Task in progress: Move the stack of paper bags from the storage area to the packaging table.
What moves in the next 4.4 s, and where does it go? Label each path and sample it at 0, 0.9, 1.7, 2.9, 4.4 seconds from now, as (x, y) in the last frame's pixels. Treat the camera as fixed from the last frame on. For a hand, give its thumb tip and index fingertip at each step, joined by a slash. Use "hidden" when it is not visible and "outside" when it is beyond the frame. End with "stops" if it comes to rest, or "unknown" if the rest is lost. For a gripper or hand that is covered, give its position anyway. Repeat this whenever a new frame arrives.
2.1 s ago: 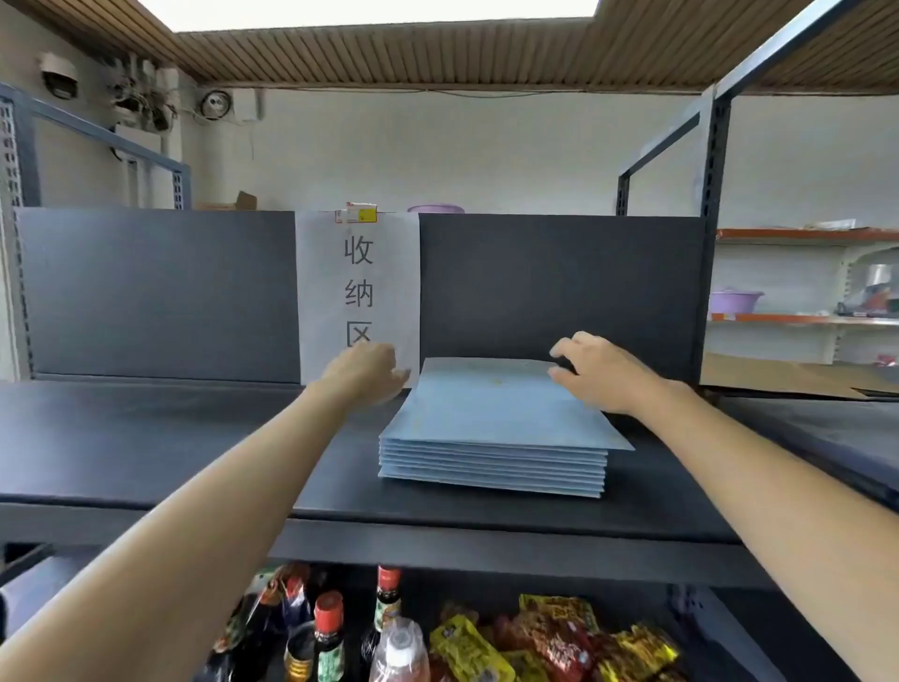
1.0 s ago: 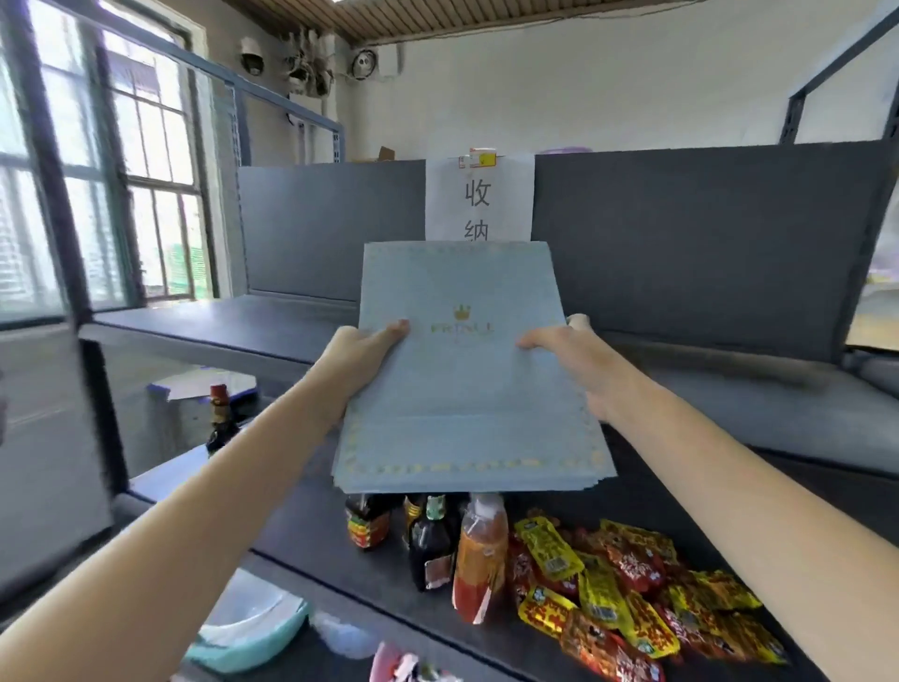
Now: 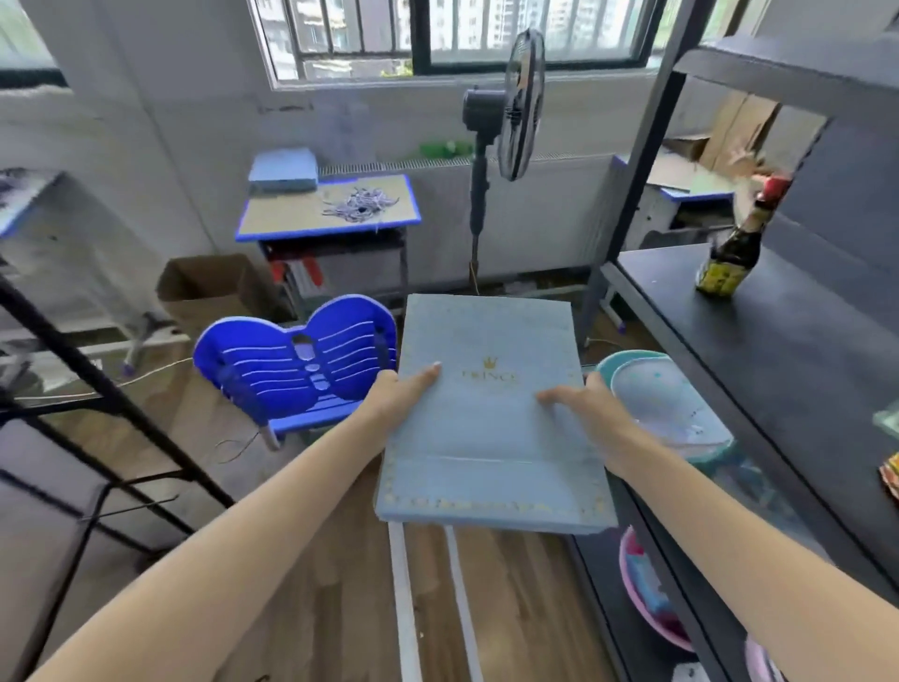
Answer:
stack of light blue paper bags: (492, 411) (428, 252) (407, 179) (348, 134) (285, 164)
left hand: (438, 362)/(433, 382) (392, 224)/(388, 246) (381, 154)/(375, 174) (322, 118)/(321, 136) (265, 158)/(263, 161)
right hand: (532, 388)/(559, 379) (446, 223)/(461, 228) (419, 155)/(428, 162) (357, 116)/(362, 122) (296, 151)/(303, 156)

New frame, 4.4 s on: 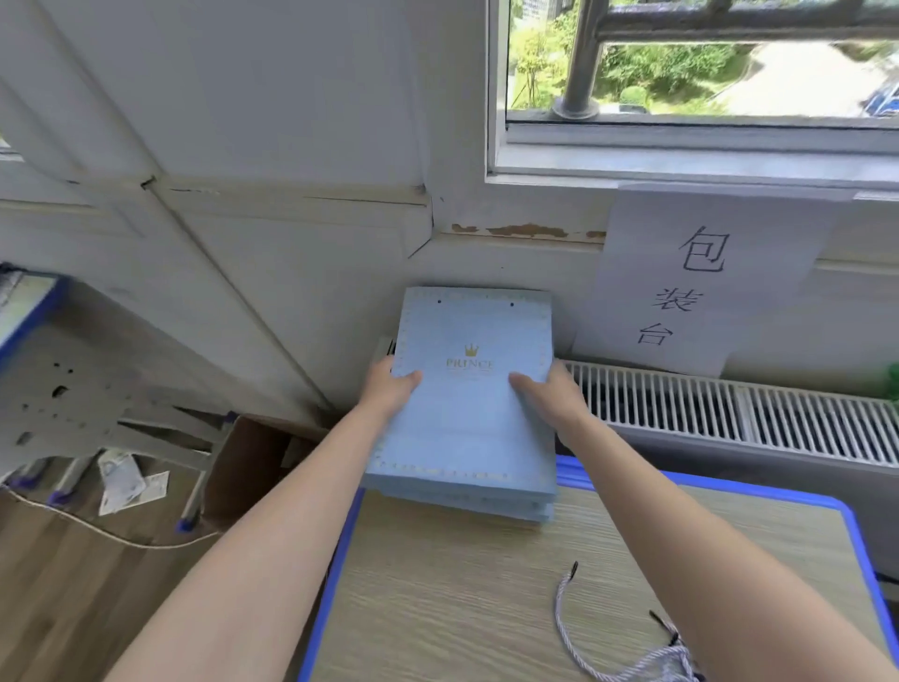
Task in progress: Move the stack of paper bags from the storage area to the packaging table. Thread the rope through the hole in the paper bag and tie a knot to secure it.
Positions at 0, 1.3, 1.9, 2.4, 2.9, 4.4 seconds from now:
stack of light blue paper bags: (469, 391) (466, 412) stops
light blue paper bag: hidden (442, 681) (397, 666) (394, 653) (392, 663) (387, 680)
twisted rope with black tips: hidden hidden (591, 598) (560, 622) (537, 678) outside
left hand: (420, 374)/(414, 364) (513, 630)/(502, 574) outside/(529, 624) outside/(489, 621) outside/(489, 615) outside/(487, 671)
right hand: (509, 373)/(524, 365) outside (551, 599)/(582, 577) (560, 624)/(547, 609) (517, 670)/(511, 679) outside

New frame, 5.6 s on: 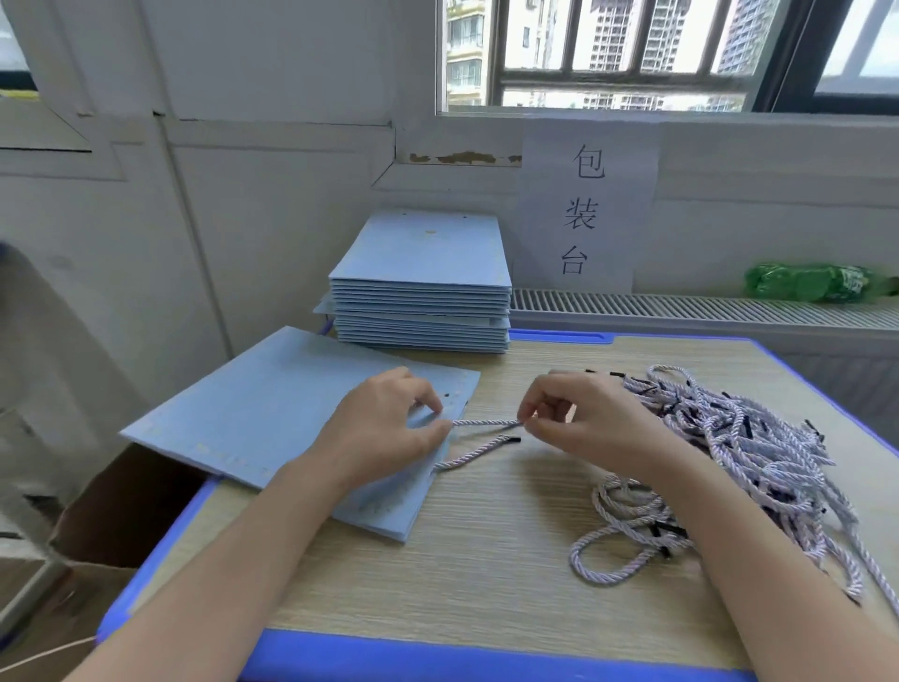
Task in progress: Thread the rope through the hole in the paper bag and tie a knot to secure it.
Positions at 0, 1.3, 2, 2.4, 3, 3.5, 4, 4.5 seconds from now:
light blue paper bag: (312, 425) (345, 437) (352, 445) (354, 437) (354, 432) (353, 427) (359, 386) (358, 307)
twisted rope with black tips: (475, 425) (491, 434) (474, 434) (460, 392) (469, 414) (466, 436) (554, 393) (576, 379)
left hand: (455, 416)/(445, 408) (499, 452)/(467, 429) (507, 451)/(469, 452) (478, 400)/(434, 427) (488, 418)/(462, 423) (449, 461)/(436, 461) (448, 451)/(412, 443) (465, 303)/(466, 292)
right hand: (526, 421)/(518, 422) (535, 406)/(525, 408) (484, 406)/(487, 407) (523, 387)/(517, 393) (533, 406)/(549, 421) (541, 396)/(562, 402) (488, 443)/(459, 399) (498, 252)/(540, 284)

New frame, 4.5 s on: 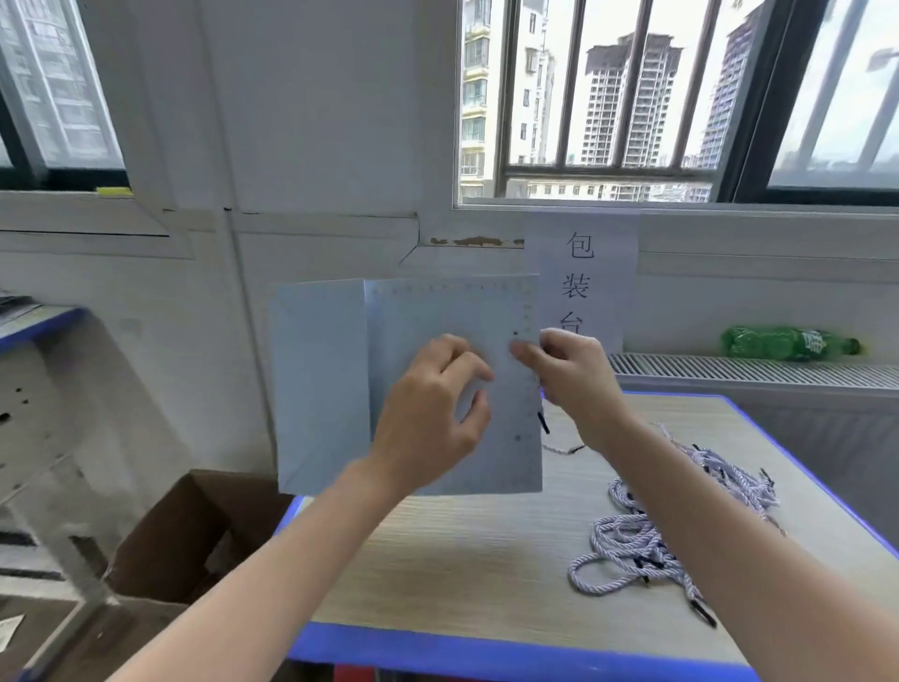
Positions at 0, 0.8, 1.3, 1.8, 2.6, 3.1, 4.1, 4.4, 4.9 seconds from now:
light blue paper bag: (407, 387) (412, 485) (404, 474) (405, 475) (403, 472) (399, 472) (406, 494) (410, 504) (411, 504)
twisted rope with black tips: (559, 449) (524, 532) stops
twisted rope with black tips: hidden (603, 436) (503, 480) (498, 491) (493, 470) (493, 484) (505, 469) (507, 465) (502, 476)
left hand: (485, 387)/(485, 376) (552, 508)/(506, 474) (517, 522)/(502, 474) (514, 520)/(493, 485) (483, 475)/(468, 495) (499, 498)/(492, 468) (525, 513)/(492, 478) (539, 539)/(502, 485) (535, 539)/(502, 486)
right hand: (508, 344)/(538, 368) (604, 441)/(595, 441) (495, 481)/(481, 486) (492, 490)/(483, 498) (492, 483)/(491, 498) (515, 505)/(528, 508) (539, 454)/(544, 460) (526, 467)/(525, 466) (520, 463)/(514, 462)

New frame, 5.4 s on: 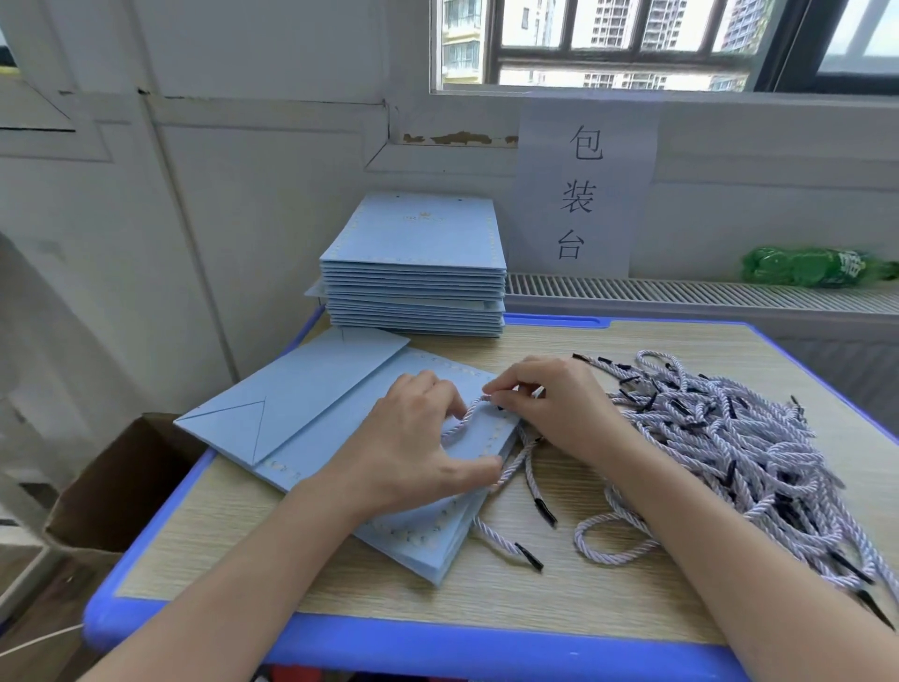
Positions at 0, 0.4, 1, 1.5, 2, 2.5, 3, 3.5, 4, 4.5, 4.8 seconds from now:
light blue paper bag: (358, 439) (359, 432) (351, 421) (350, 415) (348, 415) (347, 369) (476, 274) (438, 328) (549, 310) (459, 315) (467, 310)
twisted rope with black tips: (503, 540) (503, 540) (503, 540) (503, 540) (503, 540) (508, 437) (635, 82) (551, 226) (553, 189) (556, 139) (595, 167)
twisted rope with black tips: (472, 413) (476, 413) (468, 394) (464, 390) (458, 407) (488, 311) (392, 128) (342, 243) (563, 254) (420, 262) (360, 176)
left hand: (501, 464)/(476, 417) (491, 428)/(467, 433) (469, 404)/(455, 420) (477, 423)/(459, 406) (470, 430)/(450, 421) (488, 312)/(478, 316) (319, 111)/(322, 118) (284, 273)/(270, 271) (362, 206)/(378, 236) (443, 191)/(443, 204) (293, 165)/(293, 162)
right hand: (492, 392)/(479, 390) (521, 377)/(485, 393) (496, 383)/(510, 375) (499, 403)/(507, 411) (500, 398)/(528, 411) (479, 332)/(515, 380) (538, 118)/(564, 114) (598, 266)/(604, 288) (618, 236)/(605, 249) (559, 168)/(553, 183) (653, 207)/(634, 216)

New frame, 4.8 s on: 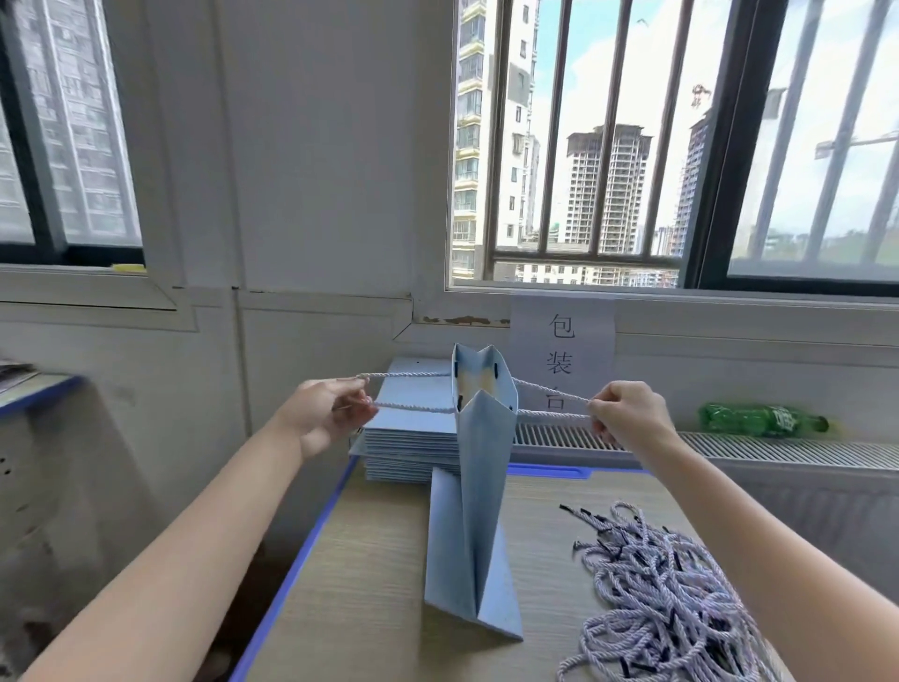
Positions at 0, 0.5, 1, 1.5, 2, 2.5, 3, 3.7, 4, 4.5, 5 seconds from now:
light blue paper bag: (478, 485) (466, 496) (466, 504) (491, 512) (489, 588) (502, 663) (470, 662) (461, 669) (455, 644) (561, 399) (586, 453)
twisted rope with black tips: (555, 402) (558, 416) (512, 430) hidden hidden hidden hidden hidden hidden hidden hidden
twisted rope with black tips: (407, 392) (358, 421) (398, 459) (466, 455) (471, 545) (475, 629) (464, 644) (459, 633) (458, 616) (605, 401) (605, 454)
left hand: (364, 384)/(367, 388) (315, 420)/(309, 414) (387, 451)/(381, 450) (442, 412)/(470, 404) (436, 462)/(447, 468) (450, 502)/(446, 480) (454, 519)/(450, 487) (477, 536)/(467, 508) (479, 522)/(469, 500) (558, 388)/(557, 367) (576, 476)/(564, 471)
right hand: (600, 411)/(587, 418) (609, 420)/(598, 415) (543, 431)/(547, 437) (462, 426)/(460, 389) (545, 446)/(533, 437) (481, 507)/(468, 503) (463, 519)/(459, 494) (488, 529)/(489, 500) (499, 528)/(508, 530) (645, 374)/(649, 370) (651, 465)/(669, 467)

